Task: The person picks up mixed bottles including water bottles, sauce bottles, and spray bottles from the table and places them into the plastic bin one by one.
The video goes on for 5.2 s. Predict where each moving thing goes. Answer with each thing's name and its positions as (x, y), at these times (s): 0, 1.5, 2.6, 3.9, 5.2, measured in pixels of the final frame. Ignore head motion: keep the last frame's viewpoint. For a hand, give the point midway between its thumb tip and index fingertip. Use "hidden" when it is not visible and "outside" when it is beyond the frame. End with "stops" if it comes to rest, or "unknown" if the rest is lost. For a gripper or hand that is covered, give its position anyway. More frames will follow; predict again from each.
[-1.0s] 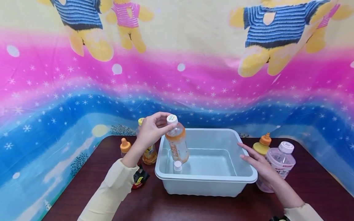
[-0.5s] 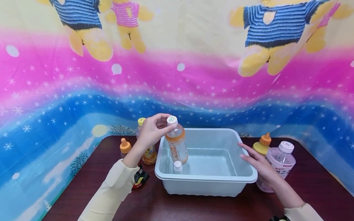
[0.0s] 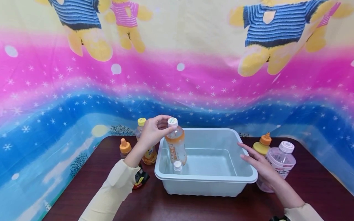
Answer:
left hand: (176, 123) (177, 127) (178, 130) (173, 127) (155, 118)

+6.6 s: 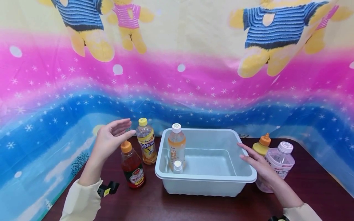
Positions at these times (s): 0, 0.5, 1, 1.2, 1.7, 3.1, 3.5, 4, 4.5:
left hand: (134, 125) (127, 129) (127, 135) (127, 137) (128, 140) (130, 145) stops

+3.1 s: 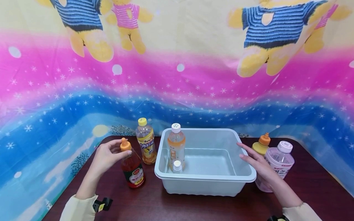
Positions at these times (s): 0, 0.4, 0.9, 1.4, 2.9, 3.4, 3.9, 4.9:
red sauce bottle with orange nozzle: (132, 165) (132, 165) (132, 165) (132, 164) (130, 155) (129, 152) (128, 149) (131, 140)
left hand: (129, 145) (129, 146) (129, 146) (130, 145) (129, 135) (127, 131) (125, 126) (126, 115)

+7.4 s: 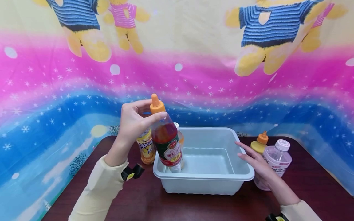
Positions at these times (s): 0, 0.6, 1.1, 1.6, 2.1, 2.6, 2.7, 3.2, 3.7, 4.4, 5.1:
red sauce bottle with orange nozzle: (165, 134) (176, 136) (182, 138) (189, 141) (192, 143) (195, 148) (195, 149) (195, 152) (194, 155) (193, 157) (192, 158)
left hand: (164, 107) (176, 110) (183, 112) (191, 115) (196, 120) (200, 126) (201, 127) (201, 132) (200, 135) (199, 139) (199, 142)

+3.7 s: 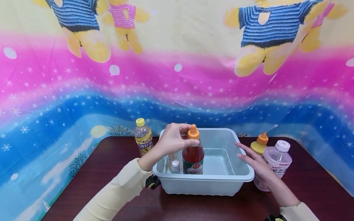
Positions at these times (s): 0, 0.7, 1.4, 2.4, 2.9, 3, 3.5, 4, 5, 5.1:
red sauce bottle with orange nozzle: (194, 155) (192, 157) (192, 159) (191, 162) stops
left hand: (200, 136) (199, 140) (199, 143) (198, 148) (198, 150) (198, 150) (197, 149) (197, 143) (170, 118) (168, 117)

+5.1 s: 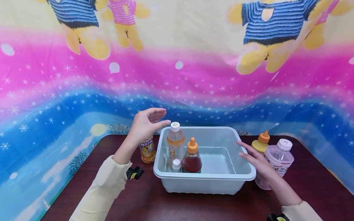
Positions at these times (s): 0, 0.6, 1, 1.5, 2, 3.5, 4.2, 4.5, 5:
iced tea bottle with yellow cap and label: (147, 145) (147, 145) (147, 145) (147, 145) (147, 145) (145, 142) (144, 139) (143, 137) (142, 134)
left hand: (170, 116) (158, 112) (151, 110) (145, 111) (142, 113) (144, 121) (142, 118) (140, 116) (137, 113)

